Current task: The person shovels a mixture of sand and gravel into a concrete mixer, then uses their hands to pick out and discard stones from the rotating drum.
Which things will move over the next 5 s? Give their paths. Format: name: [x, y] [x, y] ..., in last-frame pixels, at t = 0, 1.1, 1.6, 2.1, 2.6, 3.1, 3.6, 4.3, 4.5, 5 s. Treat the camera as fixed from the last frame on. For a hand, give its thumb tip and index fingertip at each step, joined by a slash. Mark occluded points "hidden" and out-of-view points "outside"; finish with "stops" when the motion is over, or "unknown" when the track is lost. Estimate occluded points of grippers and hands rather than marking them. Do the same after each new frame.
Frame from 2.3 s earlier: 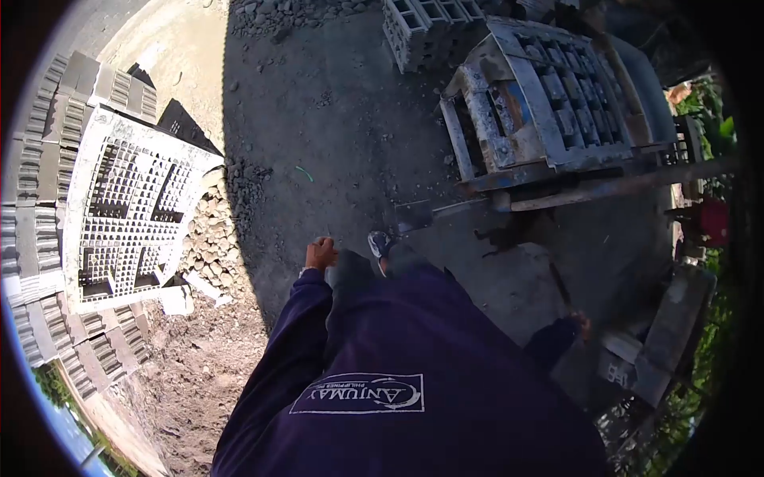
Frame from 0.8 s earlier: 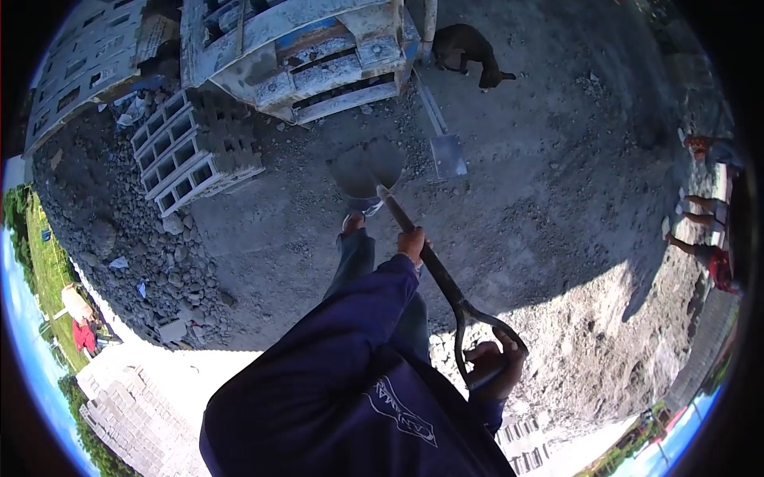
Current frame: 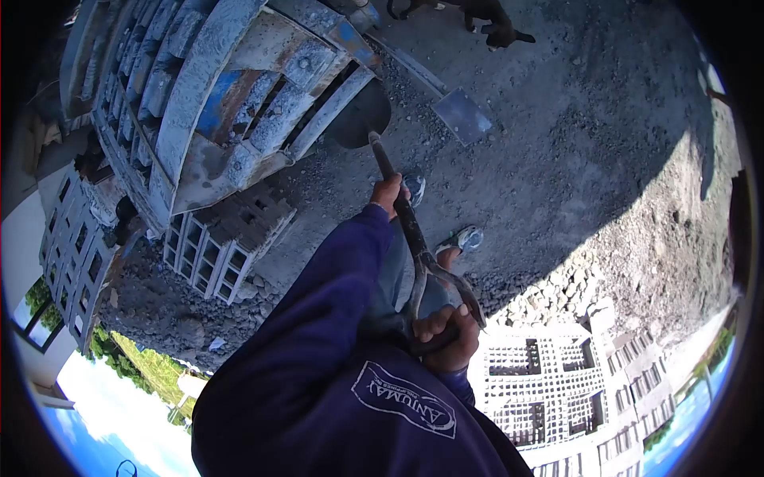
metal shovel with D-handle: [403, 211] [390, 170] [396, 175] [396, 183] [438, 220] [563, 199] [452, 227] [366, 191] [365, 180] [371, 181]
left hand: [399, 171]/[402, 180] [385, 145]/[384, 153] [388, 141]/[387, 145] [402, 171]/[399, 174] [457, 246]/[449, 249] [559, 219]/[546, 210] [463, 229]/[459, 234] [369, 170]/[369, 178] [361, 157]/[360, 165] [365, 156]/[364, 159]
right hand: [468, 309]/[456, 296] [443, 248]/[443, 226] [453, 251]/[448, 242] [479, 285]/[468, 280] [492, 390]/[481, 381] [576, 252]/[563, 245] [534, 371]/[525, 365] [397, 273]/[398, 263] [414, 254]/[412, 245] [418, 254]/[420, 243]

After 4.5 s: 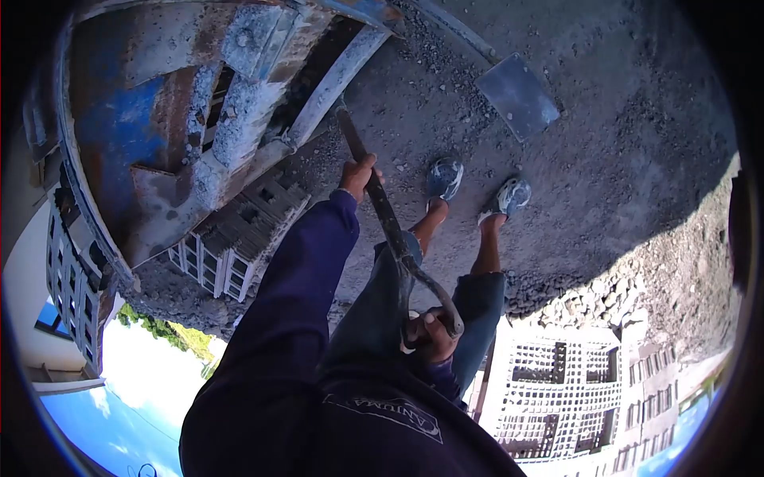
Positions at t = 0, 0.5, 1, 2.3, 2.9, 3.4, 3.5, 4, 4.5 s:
metal shovel with D-handle: [375, 191] [382, 197] [459, 242] [488, 275] [430, 148] [453, 199] [466, 212] [591, 300] [697, 255]
left hand: [375, 148]/[374, 158] [379, 149]/[377, 152] [466, 224]/[465, 228] [483, 240]/[482, 247] [413, 102]/[411, 109] [442, 155]/[442, 164] [454, 172]/[453, 180] [579, 303]/[569, 301] [686, 257]/[666, 241]
right hand: [432, 317]/[433, 294] [436, 326]/[443, 302] [534, 383]/[522, 389] [554, 423]/[541, 432] [516, 270]/[520, 238] [530, 330]/[522, 332] [543, 344]/[534, 349] [562, 467]/[554, 466] [624, 453]/[621, 448]

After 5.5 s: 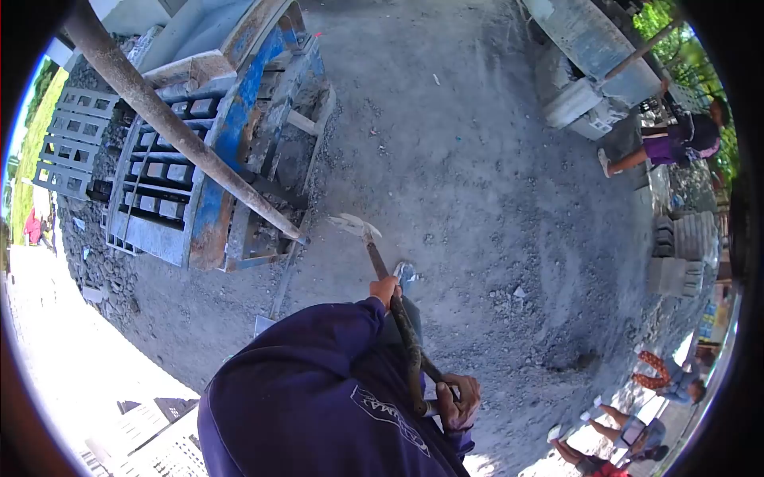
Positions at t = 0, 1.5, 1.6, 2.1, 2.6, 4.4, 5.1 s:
metal shovel with D-handle: [393, 298] [402, 126] [388, 123] [420, 192] [398, 169] [425, 244] [508, 265]
left hand: [396, 276]/[396, 282] [407, 137]/[402, 145] [391, 133]/[390, 141] [425, 198]/[419, 209] [392, 172]/[399, 181] [418, 244]/[410, 243] [510, 253]/[513, 262]
right hand: [441, 385]/[446, 380] [479, 155]/[474, 157] [457, 150]/[452, 152] [507, 231]/[505, 237] [482, 168]/[481, 173] [494, 282]/[493, 286] [593, 334]/[587, 344]

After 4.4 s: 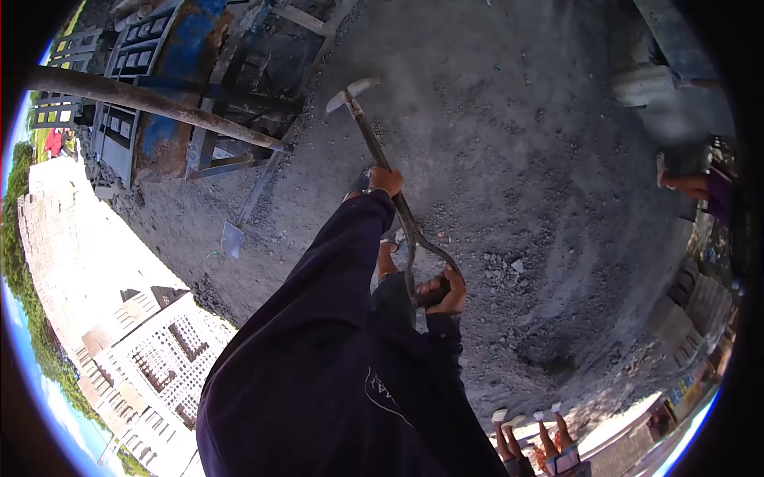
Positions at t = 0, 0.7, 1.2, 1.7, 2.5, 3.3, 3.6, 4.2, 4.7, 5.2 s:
metal shovel with D-handle: [392, 185] [485, 249] [395, 15] outside outside outside [311, 3] [310, 44] [315, 22] [372, 39]
left hand: [397, 179]/[388, 176] [494, 236]/[494, 248] [393, 33]/[405, 38] [360, 14]/[371, 15] outside/[310, 1] [317, 19]/[318, 22] [301, 29]/[301, 32] [297, 59]/[294, 61] [302, 41]/[301, 44] [362, 50]/[362, 58]
right hand: [450, 269]/[447, 274] [540, 399]/[527, 407] outside outside outside outside outside [338, 25]/[345, 27] outside [434, 38]/[435, 41]

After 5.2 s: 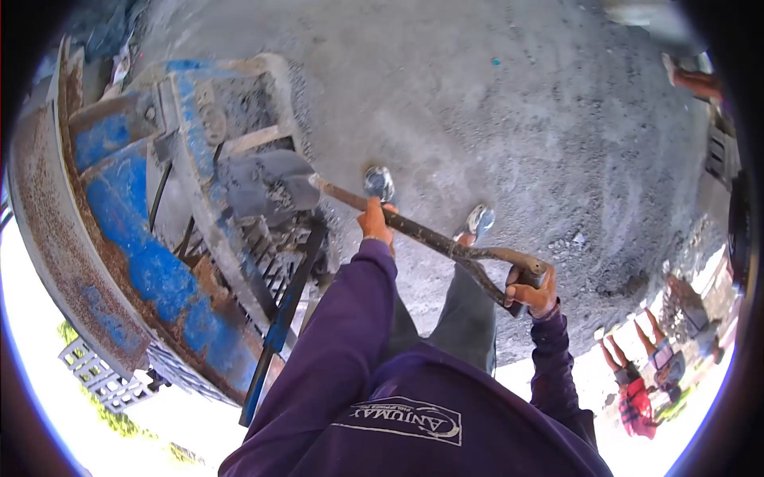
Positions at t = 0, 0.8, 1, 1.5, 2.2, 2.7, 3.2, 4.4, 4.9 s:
metal shovel with D-handle: [400, 223] [556, 290] [566, 297] [662, 216] [654, 237] [636, 239] [643, 266] [684, 183] [687, 183]
left hand: [374, 196]/[381, 202] [562, 313]/[553, 304] [571, 299]/[564, 294] [630, 171]/[618, 167] [647, 250]/[636, 242] [613, 219]/[603, 221] [641, 267]/[637, 271] [677, 207]/[673, 195] [682, 198]/[675, 194]
right hand: [512, 290]/[503, 259] [533, 404]/[526, 396] [534, 399]/[530, 394] [685, 316]/[678, 309] [663, 332]/[662, 337] [660, 294]/[659, 295] [661, 325]/[663, 325] [699, 273]/[700, 276] [692, 273]/[692, 280]

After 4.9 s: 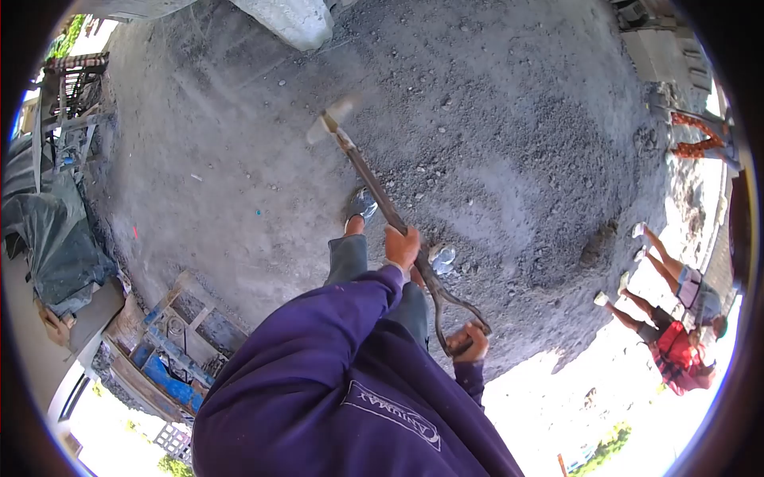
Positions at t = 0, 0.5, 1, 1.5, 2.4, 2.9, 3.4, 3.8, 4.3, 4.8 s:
metal shovel with D-handle: [390, 213] [452, 269] [486, 345] [381, 371] [339, 422] [330, 400] [437, 406] [413, 420] [273, 382] [355, 389]
left hand: [412, 226]/[400, 230] [455, 263]/[447, 268] [480, 329]/[472, 332] [383, 304]/[378, 305] [353, 399]/[351, 397] [326, 390]/[323, 388] [453, 382]/[451, 377] [437, 405]/[435, 401] [273, 375]/[271, 372] [355, 374]/[354, 370]
right hand: [471, 324]/[470, 336] [518, 339]/[518, 343] [507, 412]/[504, 414] [373, 459]/[382, 452] [284, 451]/[281, 449] [287, 442]/[284, 442] [418, 437]/[415, 436] [358, 430]/[359, 432] [217, 417]/[215, 418] [313, 426]/[308, 427]

